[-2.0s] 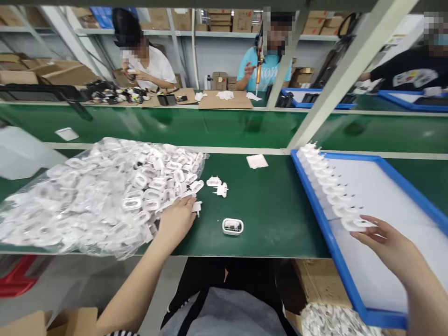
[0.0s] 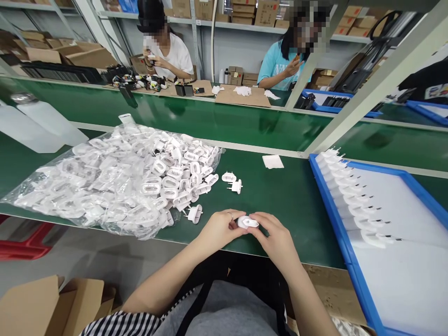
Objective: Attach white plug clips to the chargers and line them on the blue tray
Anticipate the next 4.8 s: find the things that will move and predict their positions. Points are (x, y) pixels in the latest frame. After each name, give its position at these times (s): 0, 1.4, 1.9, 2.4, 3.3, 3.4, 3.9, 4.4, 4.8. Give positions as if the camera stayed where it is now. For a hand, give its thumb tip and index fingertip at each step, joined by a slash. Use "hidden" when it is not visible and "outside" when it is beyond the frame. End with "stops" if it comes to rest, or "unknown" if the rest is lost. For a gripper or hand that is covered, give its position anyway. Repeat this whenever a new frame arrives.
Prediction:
white charger body: (247, 224) (416, 274) (379, 255) hidden hidden hidden (381, 256) stops
white plug clip: (248, 220) outside (400, 259) hidden hidden hidden (395, 255) stops
white plug clip: (237, 187) (237, 187) (238, 187) (252, 219) (261, 218) (256, 212) (254, 207) (275, 219) (261, 215)
white charger body: (127, 119) (127, 119) (127, 119) (127, 119) (194, 122) (198, 125) (238, 187) (257, 222) (257, 221)
left hand: (248, 229)/(250, 219) (236, 202)/(233, 185) (240, 199)/(243, 187) (256, 232)/(255, 201) (196, 132)/(193, 123) (197, 130)/(196, 125) (226, 195)/(234, 184) (249, 229)/(253, 216) (251, 229)/(255, 217)
right hand: (250, 224)/(247, 218) (410, 276)/(404, 260) (383, 260)/(382, 251) (282, 245)/(277, 222) (267, 216)/(257, 212) (266, 216)/(257, 215) (250, 218)/(250, 204) (267, 223)/(269, 213) (264, 218)/(262, 219)

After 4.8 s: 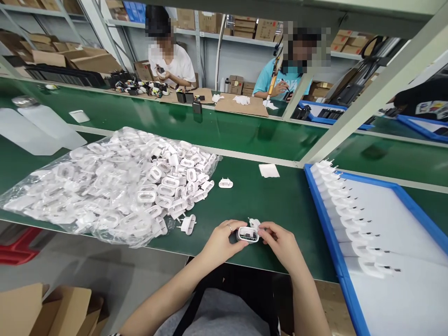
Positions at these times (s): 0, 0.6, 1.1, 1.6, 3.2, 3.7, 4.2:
white plug clip: (255, 225) (259, 218) (243, 229) (243, 229) (248, 226) (242, 229) (247, 227)
left hand: (245, 240)/(249, 227) (237, 235)/(239, 220) (240, 235)/(242, 221) (240, 235)/(241, 217) unknown
right hand: (258, 228)/(257, 229) (261, 220)/(256, 214) (247, 232)/(243, 227) (247, 231)/(242, 224) (254, 233)/(250, 239) (248, 234)/(243, 227) (246, 239)/(242, 230)

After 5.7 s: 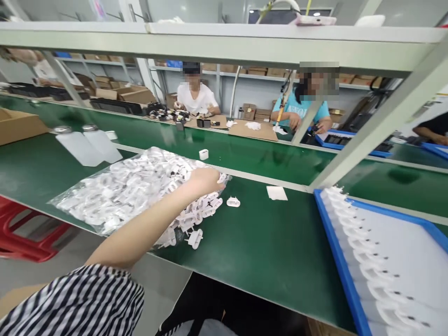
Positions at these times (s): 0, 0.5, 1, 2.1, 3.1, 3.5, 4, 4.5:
white plug clip: (233, 202) (233, 202) (233, 202) (259, 228) (246, 240) (250, 243) (248, 242) (247, 245)
white charger body: (204, 154) (213, 153) (249, 178) hidden (242, 242) (244, 245) (241, 244) (241, 246)
left hand: (224, 185)/(216, 183) (215, 159)/(210, 151) (246, 185)/(248, 177) (260, 241)/(263, 223) (243, 247)/(245, 233) (237, 247)/(237, 246) (241, 249)/(234, 248) (239, 251)/(233, 251)

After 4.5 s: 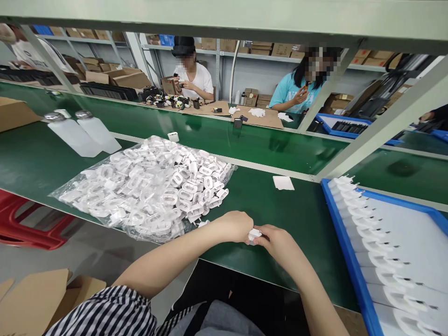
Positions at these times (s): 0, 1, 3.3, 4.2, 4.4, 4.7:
white plug clip: (255, 233) (263, 252) hidden hidden hidden hidden
white charger body: (253, 237) (268, 257) hidden hidden hidden hidden
white charger body: (173, 137) (173, 137) (261, 191) (254, 220) (254, 220) (257, 238)
left hand: (248, 240)/(243, 240) (249, 259)/(256, 243) (257, 196)/(260, 186) (260, 236)/(266, 233) (261, 240)/(265, 226) (256, 245)/(258, 231)
right hand: (257, 234)/(250, 235) (272, 265)/(270, 250) (293, 259)/(287, 253) (276, 260)/(270, 240) (267, 250)/(266, 237) (269, 236)/(270, 229)

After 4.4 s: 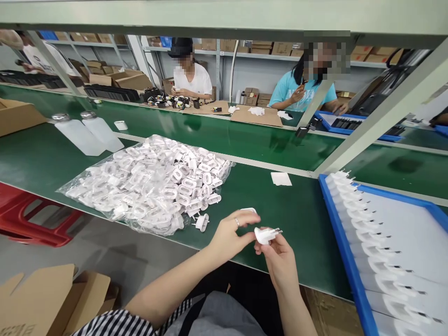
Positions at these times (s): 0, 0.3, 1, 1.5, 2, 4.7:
white charger body: (248, 212) (252, 230) (254, 238) (262, 241) (260, 239) (255, 243)
white plug clip: (265, 234) (265, 225) (255, 235) (263, 240) (262, 238) (257, 237)
left hand: (255, 231)/(259, 218) (252, 238)/(254, 225) (254, 243)/(255, 231) unknown
right hand: (261, 240)/(260, 229) (264, 228)/(265, 222) (257, 238)/(256, 228) (260, 242)/(255, 233) (259, 239)/(254, 238) unknown

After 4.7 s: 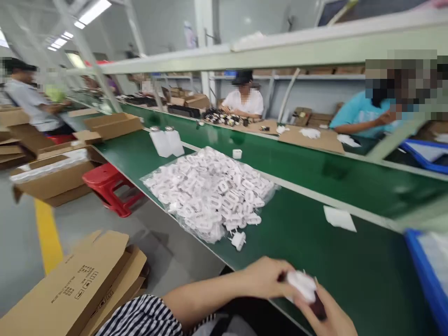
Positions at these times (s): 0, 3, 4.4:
white charger body: (237, 154) (237, 154) (302, 236)
white plug clip: (239, 240) (241, 237) (324, 286)
left hand: (298, 291)/(297, 278) (239, 240)/(234, 237) (299, 242)/(302, 232)

